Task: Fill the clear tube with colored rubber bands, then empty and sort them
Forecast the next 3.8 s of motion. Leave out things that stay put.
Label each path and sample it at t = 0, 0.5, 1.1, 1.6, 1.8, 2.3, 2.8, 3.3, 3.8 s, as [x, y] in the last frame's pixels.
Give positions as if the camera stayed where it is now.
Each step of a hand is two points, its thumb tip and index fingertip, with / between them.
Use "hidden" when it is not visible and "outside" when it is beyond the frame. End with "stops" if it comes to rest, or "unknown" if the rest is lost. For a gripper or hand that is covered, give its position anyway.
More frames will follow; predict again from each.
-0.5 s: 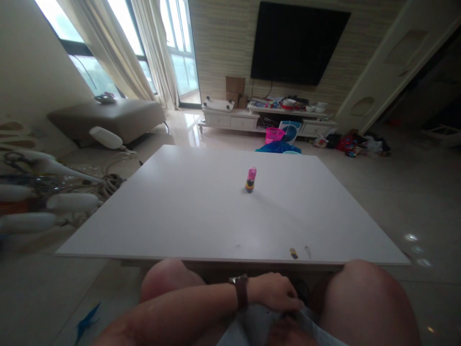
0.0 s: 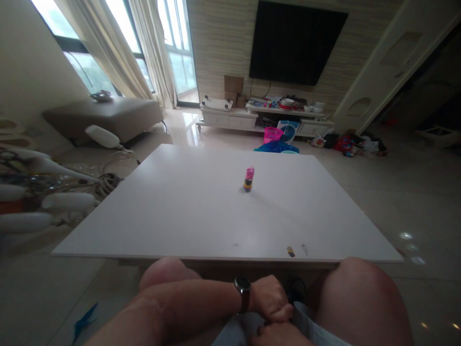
left hand: [292, 315]/[273, 310] [292, 307]/[277, 308] [279, 304]/[269, 306] [288, 295]/[274, 299] [284, 295]/[269, 297] [279, 286]/[270, 292] [278, 289]/[267, 292] [302, 281]/[298, 283] [300, 279]/[305, 270]

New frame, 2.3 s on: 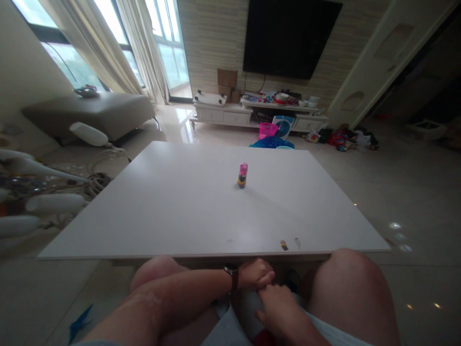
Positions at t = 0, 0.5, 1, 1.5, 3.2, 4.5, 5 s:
left hand: [274, 278]/[265, 284] [273, 282]/[262, 284] [294, 273]/[291, 274] [291, 271]/[296, 263] [270, 244]/[270, 243] [259, 223]/[261, 230] [263, 222]/[270, 237]
right hand: [258, 309]/[261, 297] [261, 305]/[267, 299] [276, 279]/[272, 279] [289, 253]/[276, 249] [256, 251]/[256, 244] [252, 229]/[250, 230] [257, 222]/[256, 229]

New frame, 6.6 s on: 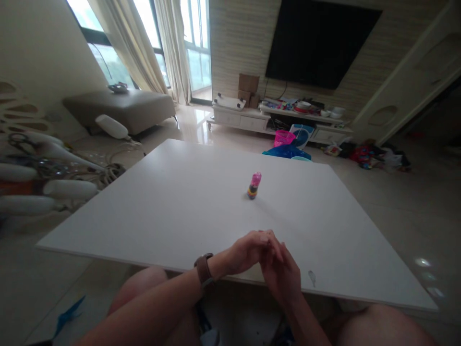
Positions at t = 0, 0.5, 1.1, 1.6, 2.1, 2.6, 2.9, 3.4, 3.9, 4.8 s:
clear tube of colored rubber bands with blue base: [254, 188] [254, 188] [254, 188] [254, 188] [254, 188] [254, 188] [254, 188] [253, 202] [257, 227] [262, 217]
pink tube cap: [257, 177] [257, 177] [257, 177] [257, 177] [257, 177] [257, 177] [257, 177] [266, 189] [281, 217] [285, 216]
bunch of pink rubber bands: hidden hidden hidden hidden hidden hidden hidden [259, 195] [267, 225] [272, 217]
left hand: [268, 243]/[279, 264] [277, 271]/[285, 284] [276, 261]/[279, 270] [276, 254]/[282, 260] [282, 274]/[285, 279] [274, 253]/[277, 263] [269, 227]/[264, 233] [246, 216]/[248, 207] [247, 235]/[254, 227] [253, 221]/[259, 217]
right hand: [274, 245]/[264, 245] [272, 260]/[270, 251] [266, 255]/[263, 249] [268, 248]/[262, 245] [271, 249]/[262, 250] [275, 226]/[257, 228] [261, 199]/[263, 192] [261, 192]/[258, 185] [273, 217]/[274, 224] [280, 215]/[278, 218]

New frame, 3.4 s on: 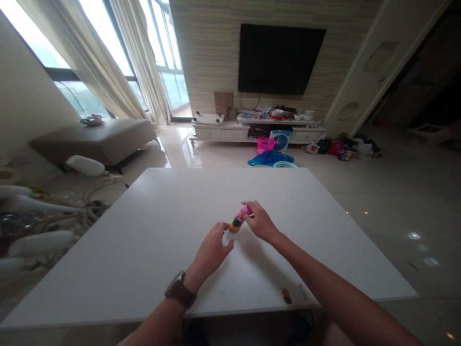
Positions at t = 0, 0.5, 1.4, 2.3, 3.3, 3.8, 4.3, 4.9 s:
clear tube of colored rubber bands with blue base: [237, 223] [244, 249] [247, 239] [246, 231] [221, 222] [228, 219] [224, 218] [226, 214]
pink tube cap: [246, 210] [262, 237] [266, 236] [264, 226] [263, 235] [255, 243] [256, 245] [256, 252]
bunch of pink rubber bands: [242, 215] [253, 245] [256, 237] [254, 228] [230, 226] [229, 227] [228, 230] [231, 223]
left hand: [232, 240]/[233, 230] [235, 259]/[241, 249] [238, 245]/[244, 238] [241, 239]/[244, 229] [226, 225]/[221, 217] [231, 222]/[229, 212] [228, 222]/[225, 213] [230, 217]/[225, 210]
right hand: [243, 212]/[240, 206] [255, 238]/[259, 243] [262, 234]/[261, 236] [262, 231]/[256, 225] [262, 237]/[257, 236] [258, 245]/[250, 241] [257, 247]/[251, 244] [250, 245]/[244, 230]

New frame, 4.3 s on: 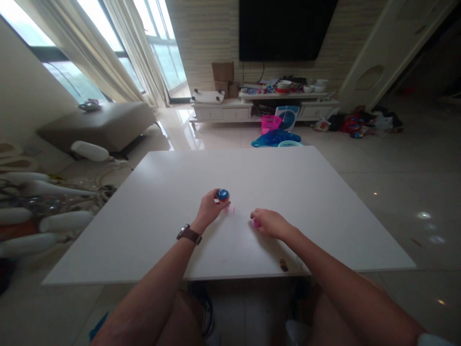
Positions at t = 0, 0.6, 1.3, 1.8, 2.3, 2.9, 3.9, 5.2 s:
clear tube of colored rubber bands with blue base: [225, 198] [227, 193] [238, 198] [244, 197] [240, 195] [247, 194] [248, 192] [246, 196]
bunch of pink rubber bands: [230, 209] [232, 202] [236, 204] [239, 206] hidden hidden [239, 197] [237, 200]
left hand: [229, 201]/[226, 193] [231, 196]/[225, 189] [239, 206]/[238, 186] [222, 205]/[230, 194] [242, 205]/[239, 202] [242, 200]/[242, 199] [236, 196]/[239, 198] [235, 197]/[236, 200]
right hand: [258, 224]/[252, 222] [251, 222]/[245, 209] [237, 203]/[238, 188] [246, 195]/[249, 188] [244, 196]/[247, 187] [242, 199]/[248, 186] [252, 188]/[261, 186] [249, 193]/[258, 190]

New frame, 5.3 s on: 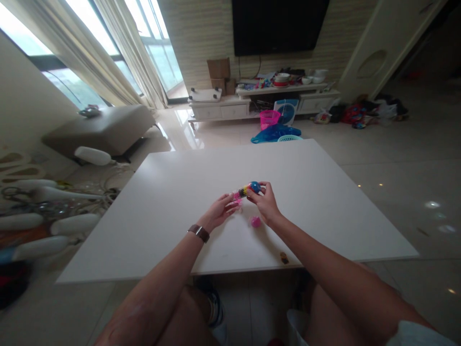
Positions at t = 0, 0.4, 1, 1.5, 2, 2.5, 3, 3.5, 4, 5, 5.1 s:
left hand: [235, 194]/[234, 196] [235, 193]/[240, 194] [236, 194]/[233, 195] [235, 192]/[237, 192] [232, 195]/[229, 195] [234, 197]/[234, 197] [235, 191]/[238, 194] [238, 194]/[237, 198] [236, 192]/[239, 194] [239, 192]/[243, 193] [239, 192]/[243, 193]

